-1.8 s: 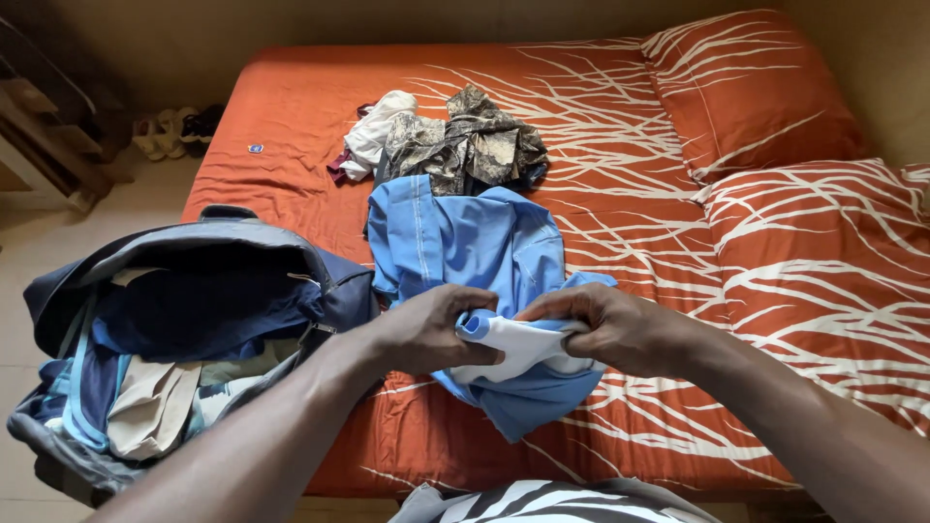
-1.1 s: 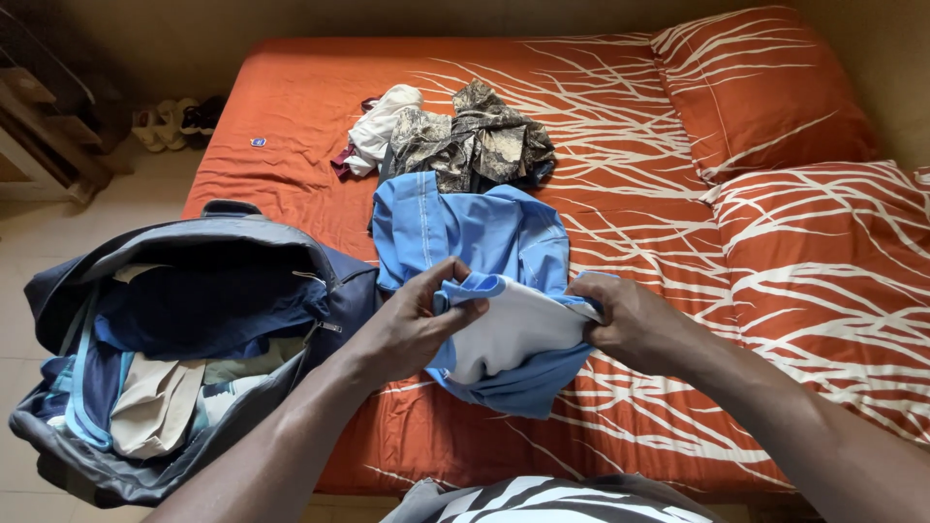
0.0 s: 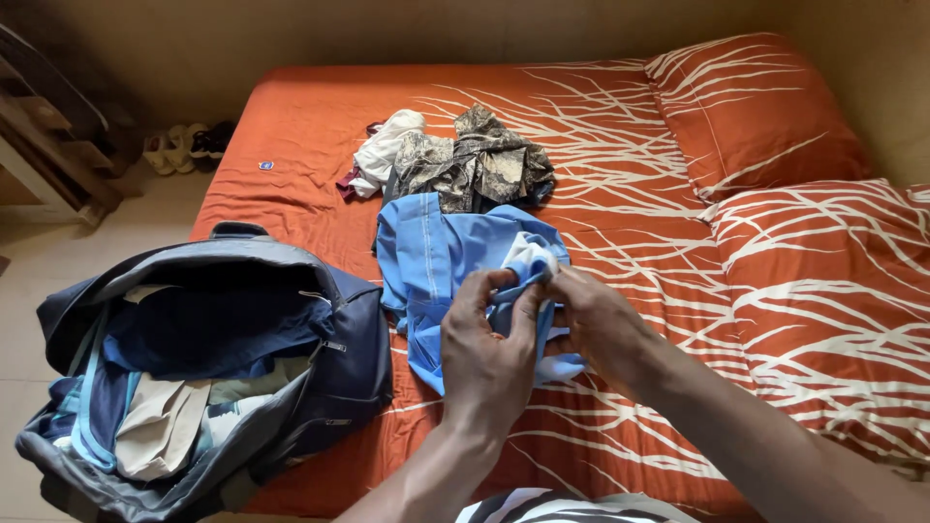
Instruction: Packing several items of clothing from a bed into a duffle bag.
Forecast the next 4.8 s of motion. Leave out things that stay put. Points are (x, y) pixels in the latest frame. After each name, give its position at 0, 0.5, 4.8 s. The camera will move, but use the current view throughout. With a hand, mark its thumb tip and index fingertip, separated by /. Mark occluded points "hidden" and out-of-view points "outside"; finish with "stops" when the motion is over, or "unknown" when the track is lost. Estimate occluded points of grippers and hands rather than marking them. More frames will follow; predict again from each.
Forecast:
light blue garment with white lining: (462, 276) (491, 289) hidden
left hand: (536, 293)/(520, 288) (465, 290)/(488, 304) (725, 381)/(696, 370)
right hand: (545, 272)/(521, 289) (566, 285)/(552, 280) unknown

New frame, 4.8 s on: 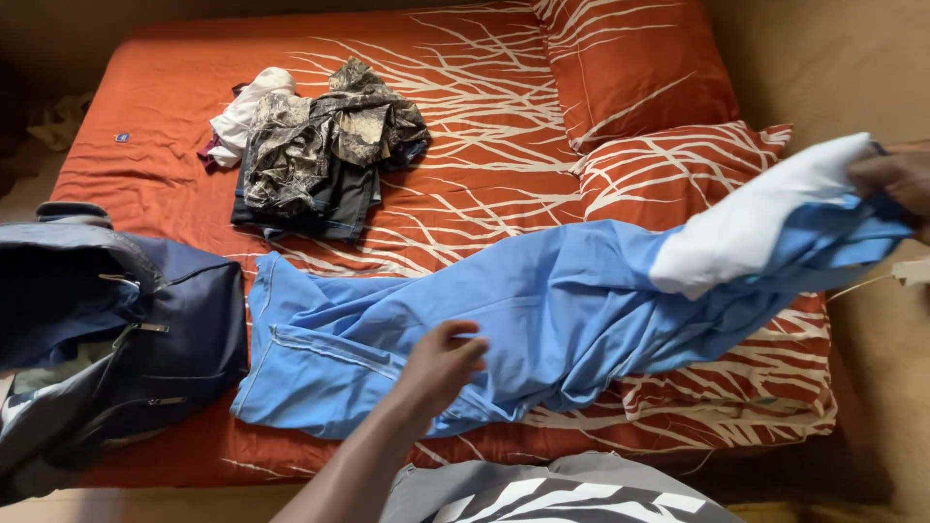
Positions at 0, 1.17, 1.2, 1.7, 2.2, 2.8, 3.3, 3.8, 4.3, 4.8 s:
light blue garment with white lining: hidden (525, 326) (525, 327) (529, 298) (507, 312) (518, 294) (508, 328) (510, 308) (505, 299) (515, 311)
left hand: (486, 341)/(479, 331) (519, 238)/(536, 222) (507, 238)/(523, 222) (439, 201)/(468, 213) (395, 283)/(402, 282) (333, 287)/(343, 275) (396, 313)/(402, 320) (397, 361)/(416, 347) (444, 290)/(439, 285) (332, 324)/(331, 325)

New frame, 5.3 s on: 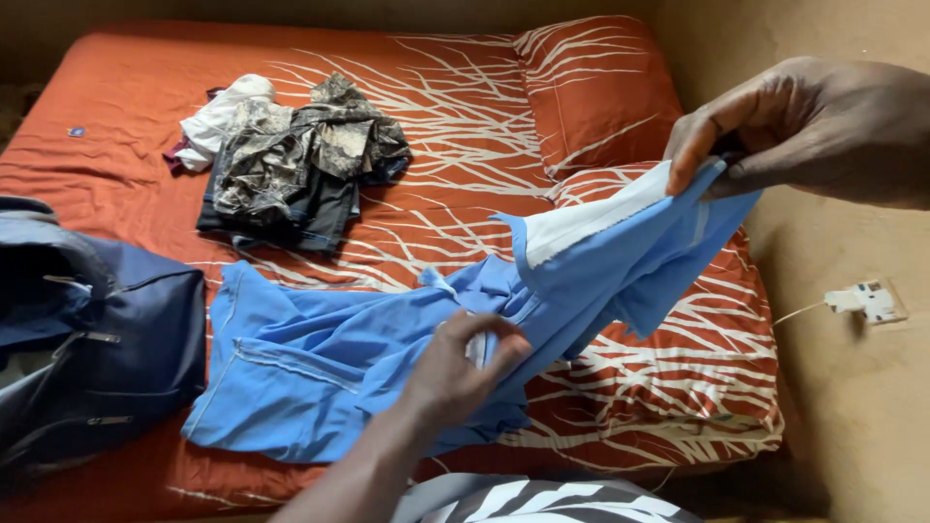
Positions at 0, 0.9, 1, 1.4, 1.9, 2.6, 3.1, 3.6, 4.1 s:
light blue garment with white lining: (487, 305) (512, 328) (502, 328) (487, 340) (486, 330) (463, 334) (449, 353) (465, 374) (445, 356)
left hand: (518, 340)/(513, 330) (510, 373)/(487, 374) (473, 365)/(461, 357) (411, 357)/(396, 339) (349, 319)/(352, 298) (410, 269)/(450, 259) (449, 273)/(447, 264) (468, 290)/(470, 264) (413, 328)/(408, 310)
right hand: (712, 196)/(683, 192) (737, 144)/(717, 139) (739, 148)/(720, 142) (729, 221)/(718, 211) (726, 224)/(724, 230) (542, 241)/(522, 222) (488, 367)/(460, 314) (502, 279)/(494, 255) (492, 207)/(492, 203)

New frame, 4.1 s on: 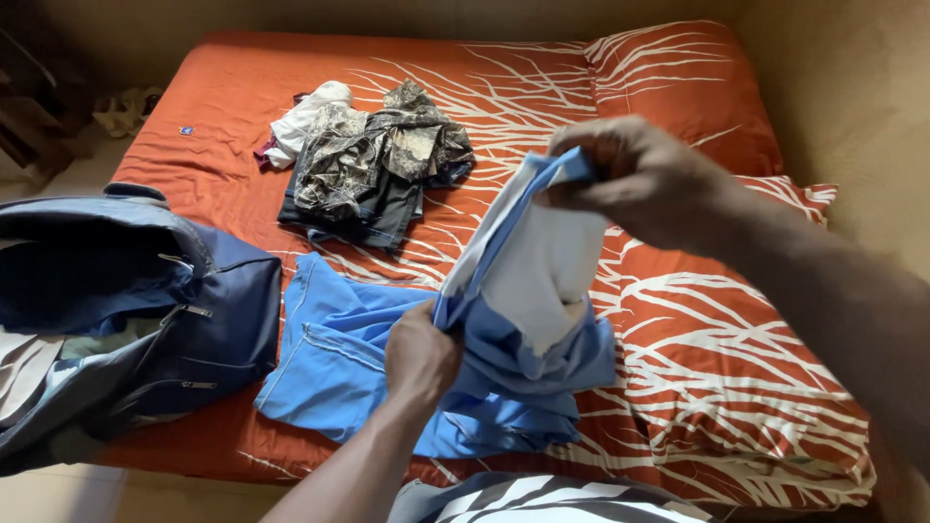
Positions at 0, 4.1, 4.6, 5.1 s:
light blue garment with white lining: (487, 349) (677, 386) (669, 377) (686, 365)
left hand: (456, 321)/(452, 303) (534, 452)/(571, 436) (529, 464)/(565, 445) (637, 405)/(640, 363)

